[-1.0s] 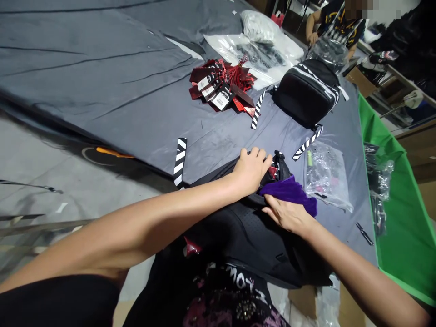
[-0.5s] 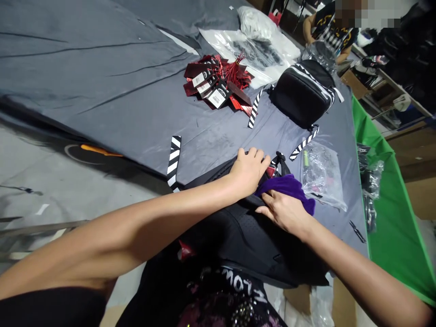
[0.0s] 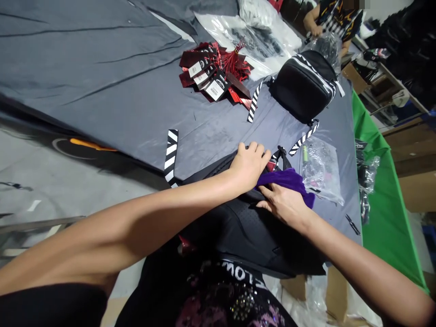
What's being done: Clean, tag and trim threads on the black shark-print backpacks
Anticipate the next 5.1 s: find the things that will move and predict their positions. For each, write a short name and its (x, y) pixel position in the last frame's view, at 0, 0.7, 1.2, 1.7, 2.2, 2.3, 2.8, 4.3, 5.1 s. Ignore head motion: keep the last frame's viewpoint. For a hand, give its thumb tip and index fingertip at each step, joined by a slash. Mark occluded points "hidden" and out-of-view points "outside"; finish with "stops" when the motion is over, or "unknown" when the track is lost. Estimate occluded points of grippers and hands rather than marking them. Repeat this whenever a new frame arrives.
black backpack: (245, 224) (248, 221) (245, 215) (246, 217) (248, 220) (251, 221) (238, 232) (254, 234) (238, 224)
purple cloth: (287, 183) (288, 176) (287, 183) (283, 187) (290, 187) (292, 188) (281, 187) (284, 189) (271, 180)
left hand: (258, 172)/(267, 152) (258, 172)/(266, 152) (259, 174)/(267, 151) (259, 175)/(268, 151) (256, 176)/(268, 149) (253, 178)/(269, 149) (230, 182)/(256, 148) (217, 177)/(244, 142) (217, 175)/(229, 131)
right hand: (257, 202)/(263, 192) (266, 185)/(265, 188) (260, 177)/(271, 146) (263, 183)/(271, 149) (262, 179)/(271, 147) (261, 179)/(273, 146) (251, 186)/(262, 151) (248, 182)/(257, 150) (218, 171)/(219, 132)

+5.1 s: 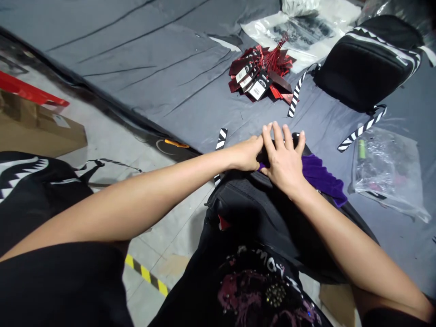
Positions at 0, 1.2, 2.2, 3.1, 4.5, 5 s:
black backpack: (279, 216) (280, 215) (293, 217) (286, 220) (292, 214) (291, 213)
purple cloth: (316, 176) (311, 180) (312, 178) (307, 180) (305, 178) (304, 177)
left hand: (260, 168)/(272, 127) (257, 159)/(258, 143) (259, 167)/(275, 130) (257, 161)/(262, 137) (253, 158)/(252, 150) (254, 158)/(251, 148)
right hand: (261, 165)/(264, 128) (265, 162)/(258, 131) (276, 166)/(279, 134) (261, 159)/(261, 132) (263, 157)/(257, 135) (269, 160)/(264, 137)

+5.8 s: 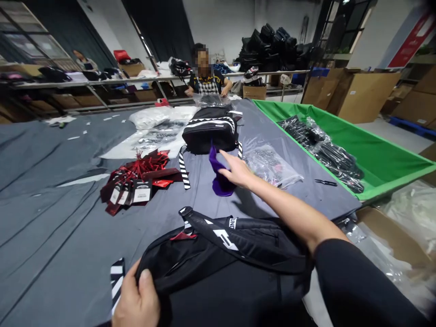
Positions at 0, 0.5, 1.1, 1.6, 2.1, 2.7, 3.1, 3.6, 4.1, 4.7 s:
black backpack: (225, 272) (232, 275) (236, 277) (238, 269) (201, 307) (190, 324) (185, 317) (177, 317) (167, 320) (167, 302)
small dark and pink card: hidden hidden hidden hidden (221, 262) (202, 256) (175, 273) hidden hidden hidden
left hand: (144, 270)/(141, 259) (148, 269)/(142, 260) (146, 270)/(142, 261) (145, 272)/(143, 260) (207, 269)/(227, 266) (170, 302)/(161, 281) (162, 304)/(157, 295) (166, 292)/(118, 293) (168, 293)/(114, 295) (174, 292)/(118, 291)
right hand: (225, 166)/(225, 150) (273, 187)/(274, 182) (270, 188)/(270, 181) (274, 184)/(274, 186) (246, 269)/(225, 272) (214, 255)/(204, 261) (186, 262)/(187, 268) (186, 261)/(192, 269) (151, 283)/(152, 292) (150, 277)/(164, 279)

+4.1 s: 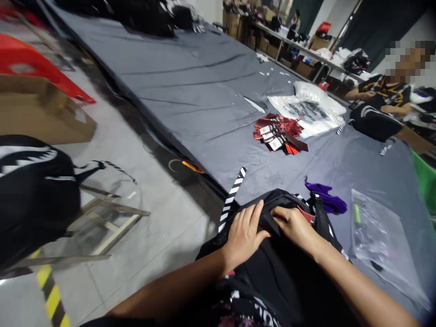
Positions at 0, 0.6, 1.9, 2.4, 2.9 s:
black backpack: (276, 254) (274, 240) (308, 290) outside outside
left hand: (269, 231)/(263, 201) (268, 233)/(263, 200) (272, 230)/(268, 218) unknown
right hand: (276, 219)/(271, 222) (273, 212)/(275, 222) (326, 260)/(321, 259) outside/(408, 314) unknown

